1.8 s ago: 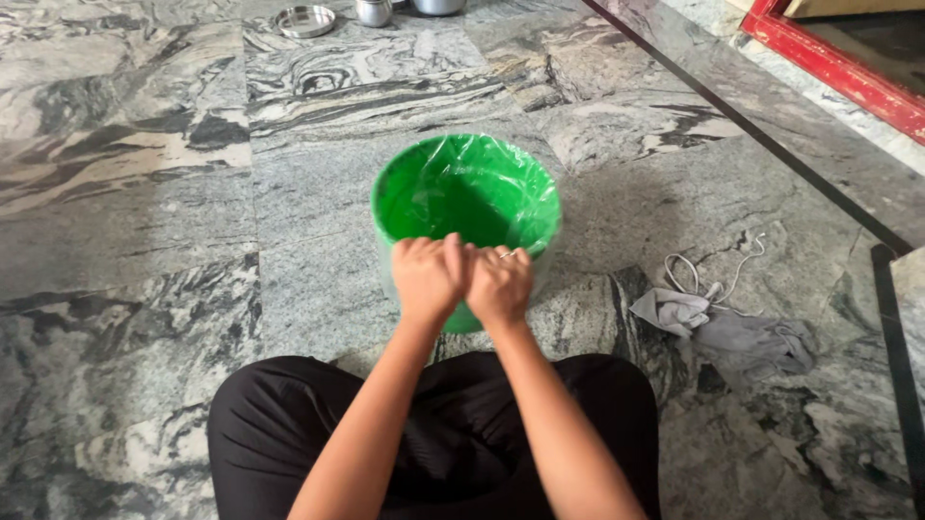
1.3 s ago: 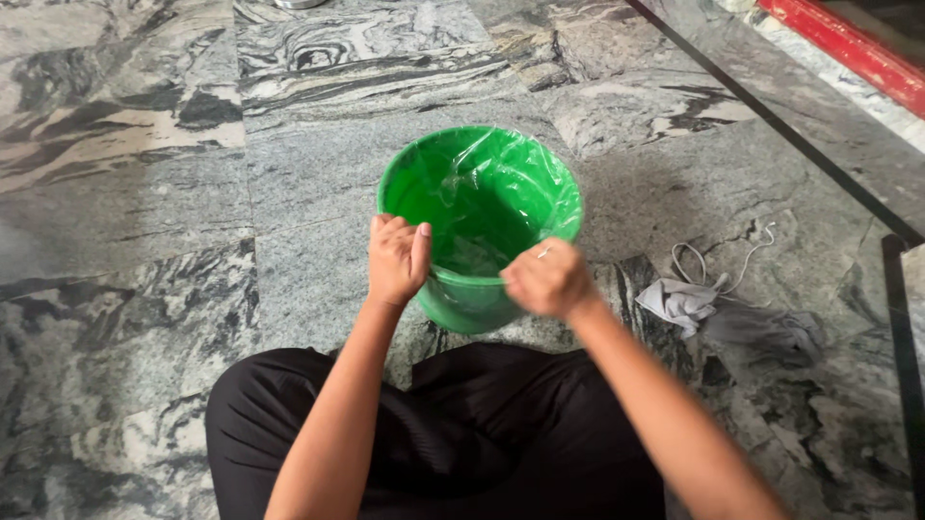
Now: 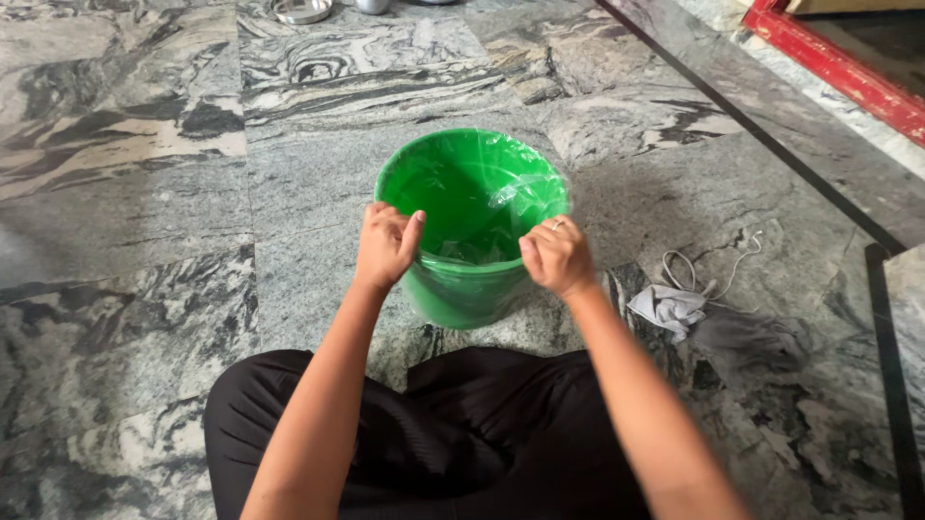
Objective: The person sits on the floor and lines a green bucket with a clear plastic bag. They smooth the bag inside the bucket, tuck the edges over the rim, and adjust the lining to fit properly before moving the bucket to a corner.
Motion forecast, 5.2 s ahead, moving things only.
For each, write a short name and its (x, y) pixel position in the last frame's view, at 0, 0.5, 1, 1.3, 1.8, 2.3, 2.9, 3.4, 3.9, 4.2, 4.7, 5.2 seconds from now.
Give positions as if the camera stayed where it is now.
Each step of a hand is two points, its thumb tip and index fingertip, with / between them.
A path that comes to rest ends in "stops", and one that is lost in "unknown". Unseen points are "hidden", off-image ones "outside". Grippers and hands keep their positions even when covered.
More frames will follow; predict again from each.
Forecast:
green plastic bucket: (471, 224) (471, 221) (478, 228) (491, 221) (492, 225) (509, 248) (567, 269) (570, 290) (569, 298) (554, 283) (535, 290) (520, 270)
clear plastic bag: (474, 205) (474, 204) (481, 207) (496, 201) (495, 207) (514, 230) (568, 266) (571, 284) (570, 292) (555, 279) (536, 283) (524, 267)
left hand: (420, 216)/(407, 244) (445, 235)/(442, 261) (423, 210)/(411, 232) (419, 203)/(376, 171) (410, 208)/(412, 177) (427, 221)/(432, 200) (481, 257)/(486, 209) (469, 282)/(476, 229) (469, 285)/(475, 232) (460, 286)/(458, 232) (469, 220)/(465, 183) (441, 214)/(441, 192)
right hand: (525, 236)/(530, 245) (450, 251)/(456, 276) (546, 235)/(546, 238) (478, 253)/(478, 257) (469, 291)/(499, 285) (477, 273)/(487, 291) (519, 341)/(525, 318) (492, 286)/(504, 261) (560, 257)/(569, 235) (526, 270)/(514, 252) (607, 239)/(615, 212) (595, 221)/(591, 198)

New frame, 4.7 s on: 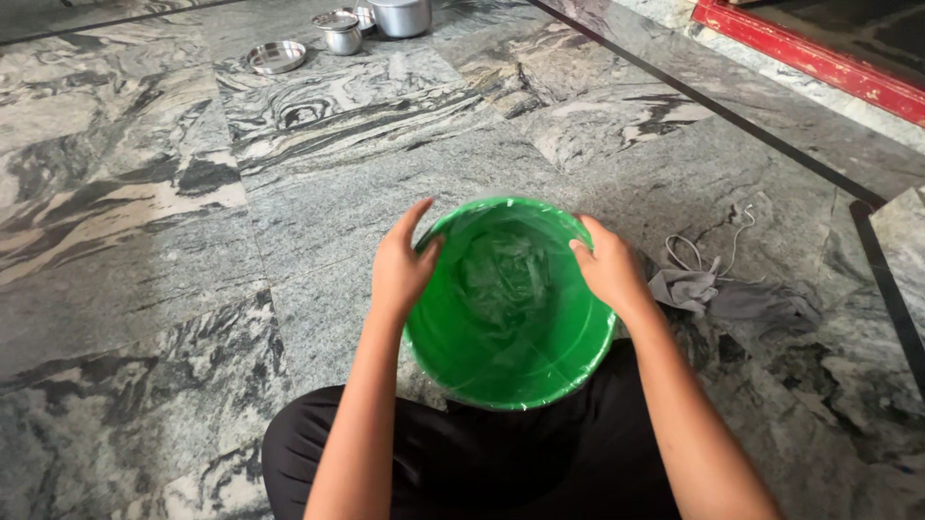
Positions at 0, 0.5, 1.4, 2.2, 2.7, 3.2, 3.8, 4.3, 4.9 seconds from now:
green plastic bucket: (510, 302) (495, 283) (465, 272) (461, 280) (445, 319) (451, 312) (454, 310) (494, 298) (546, 310)
clear plastic bag: (510, 295) (498, 280) (473, 269) (469, 279) (456, 319) (457, 308) (460, 305) (491, 294) (553, 310)
left hand: (437, 240)/(429, 205) (410, 237)/(407, 216) (463, 207)/(460, 211) (494, 260)/(493, 259) (478, 256)/(480, 237) (470, 305)/(469, 300) (470, 329)/(466, 322) (434, 251)/(450, 205) (492, 245)/(518, 210)
right hand: (573, 244)/(577, 217) (560, 227)/(554, 206) (551, 234)/(550, 203) (552, 241)/(551, 220) (529, 252)/(513, 228) (540, 243)/(533, 219) (542, 249)/(532, 229) (558, 236)/(558, 208) (498, 326)/(492, 285)

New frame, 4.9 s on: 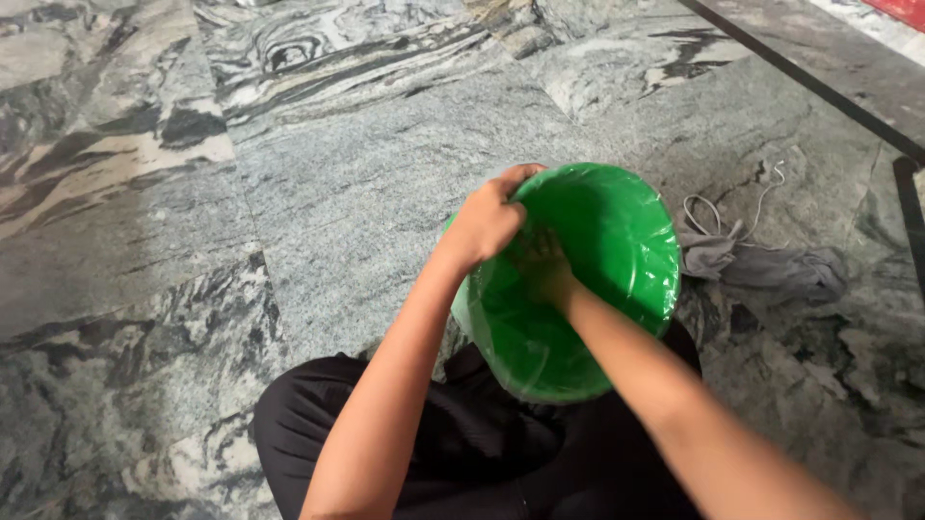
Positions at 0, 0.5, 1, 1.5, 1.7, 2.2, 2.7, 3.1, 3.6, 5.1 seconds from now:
green plastic bucket: (567, 280) (569, 279) (511, 216) (429, 202) (425, 202) (427, 207) (428, 193) (429, 184) stops
clear plastic bag: (574, 280) (583, 281) (514, 211) (430, 184) (425, 184) (426, 191) (428, 177) (428, 167) stops
left hand: (516, 216)/(547, 171) (542, 218)/(566, 176) (431, 184)/(437, 139) (344, 250)/(361, 257) (362, 277)/(384, 277) (354, 290)/(376, 292) (337, 259)/(358, 264) (375, 278)/(395, 285) (357, 267)/(386, 272) (364, 262)/(382, 269)
right hand: (508, 289)/(503, 244) (501, 310)/(492, 305) (513, 264)/(508, 249) (525, 208)/(508, 225) (503, 212)/(496, 229) (511, 263)/(493, 278) (504, 250)/(489, 268) (521, 237)/(497, 251) (501, 247)/(485, 264) (499, 244)/(496, 258)

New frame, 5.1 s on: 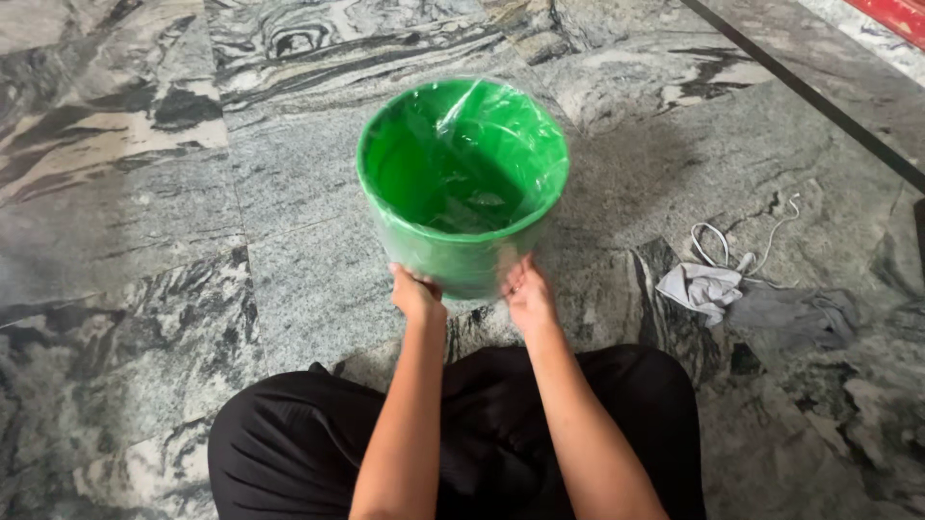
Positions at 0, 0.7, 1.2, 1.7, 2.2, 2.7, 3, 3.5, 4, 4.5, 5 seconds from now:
green plastic bucket: (462, 185) (473, 189) (457, 182) (453, 190) (461, 189) (460, 188) (460, 187) (469, 180) (478, 179) (531, 207) (541, 213)
clear plastic bag: (464, 169) (475, 175) (458, 167) (455, 177) (462, 173) (461, 170) (462, 168) (470, 160) (479, 158) (532, 205) (541, 210)
left hand: (390, 263)/(408, 271) (390, 266)/(408, 271) (404, 290)/(422, 299) (399, 281)/(417, 269) (345, 226)/(344, 233) (378, 199)/(362, 148) (376, 177)/(341, 117) (486, 252)/(495, 242) (485, 263)/(481, 239) (480, 317)/(488, 306) (468, 309)/(474, 307)
right hand: (528, 251)/(524, 265) (542, 257)/(534, 256) (531, 264)/(506, 276) (533, 261)/(530, 247) (600, 217)/(600, 211) (549, 167)/(564, 115) (552, 170)/(569, 106) (550, 165)/(557, 118) (481, 199)/(475, 204) (548, 332)/(525, 299) (558, 277)/(538, 274)

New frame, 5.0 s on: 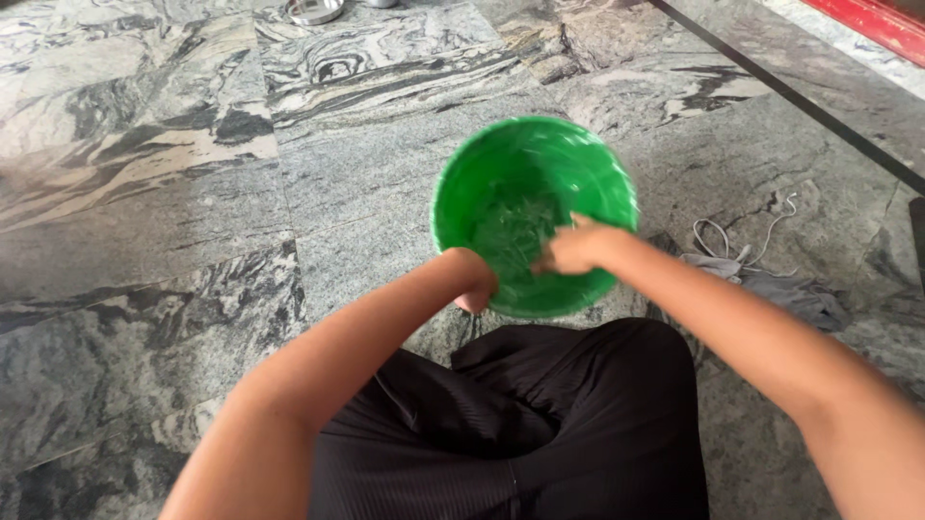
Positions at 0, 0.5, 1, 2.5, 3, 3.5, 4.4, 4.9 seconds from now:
green plastic bucket: (535, 217) (515, 183) (491, 209) (454, 182) (459, 199) (456, 205) (432, 185) (372, 67)
clear plastic bag: (535, 214) (520, 162) (494, 191) (454, 161) (461, 178) (458, 185) (434, 162) (373, 40)
left hand: (464, 299)/(470, 301) (413, 197)/(429, 137) (405, 189)/(395, 152) (415, 198)/(363, 162) (406, 191)/(350, 158) (383, 176)/(350, 154) (354, 152)/(352, 157) (274, 14)/(283, 18)
right hand: (546, 273)/(531, 272) (520, 228)/(528, 217) (496, 273)/(529, 266) (534, 143)/(540, 119) (565, 153)/(568, 149) (535, 201)/(542, 212) (507, 147)/(520, 143) (462, 44)/(469, 46)

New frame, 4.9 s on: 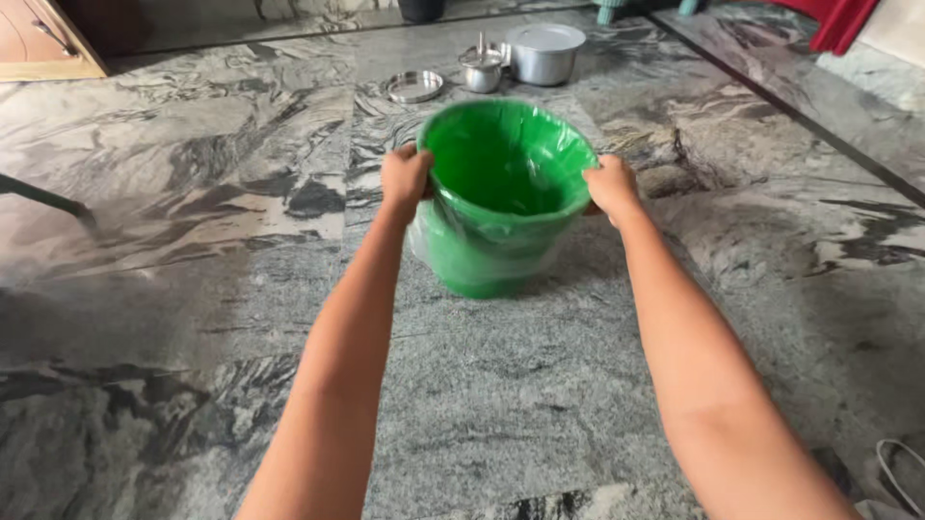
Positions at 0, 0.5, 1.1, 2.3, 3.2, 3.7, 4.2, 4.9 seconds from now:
green plastic bucket: (499, 195) (454, 172) (401, 134) outside outside outside outside (314, 81)
clear plastic bag: (503, 173) (454, 144) (399, 115) outside outside outside outside (314, 80)
left hand: (426, 157)/(431, 159) (377, 121)/(377, 131) (329, 123)/(329, 126) outside outside outside outside (276, 81)/(279, 92)
right hand: (585, 175)/(590, 176) (534, 121)/(536, 128) (464, 94)/(470, 93) outside outside outside outside (354, 71)/(354, 75)

